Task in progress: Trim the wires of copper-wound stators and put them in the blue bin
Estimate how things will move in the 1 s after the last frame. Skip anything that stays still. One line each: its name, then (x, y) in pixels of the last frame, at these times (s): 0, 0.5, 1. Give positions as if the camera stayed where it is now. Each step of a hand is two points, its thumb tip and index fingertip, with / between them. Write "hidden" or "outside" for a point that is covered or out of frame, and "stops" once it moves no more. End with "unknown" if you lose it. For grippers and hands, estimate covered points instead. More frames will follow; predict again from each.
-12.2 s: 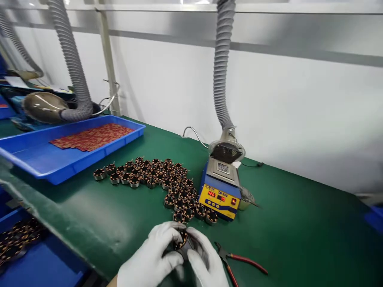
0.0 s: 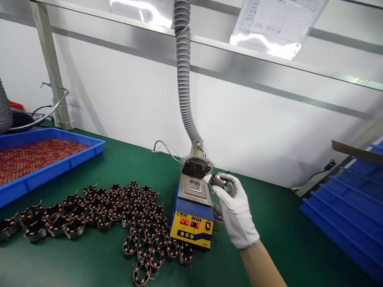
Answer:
copper-wound stator: (218, 183) (181, 260) outside
right hand: (215, 183)/(218, 177) (182, 280)/outside outside/(169, 284)

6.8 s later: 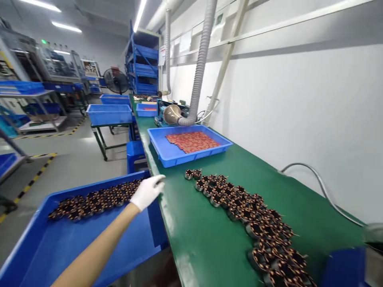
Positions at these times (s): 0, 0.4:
left hand: (162, 184)/(162, 177) (200, 200)/(198, 202)

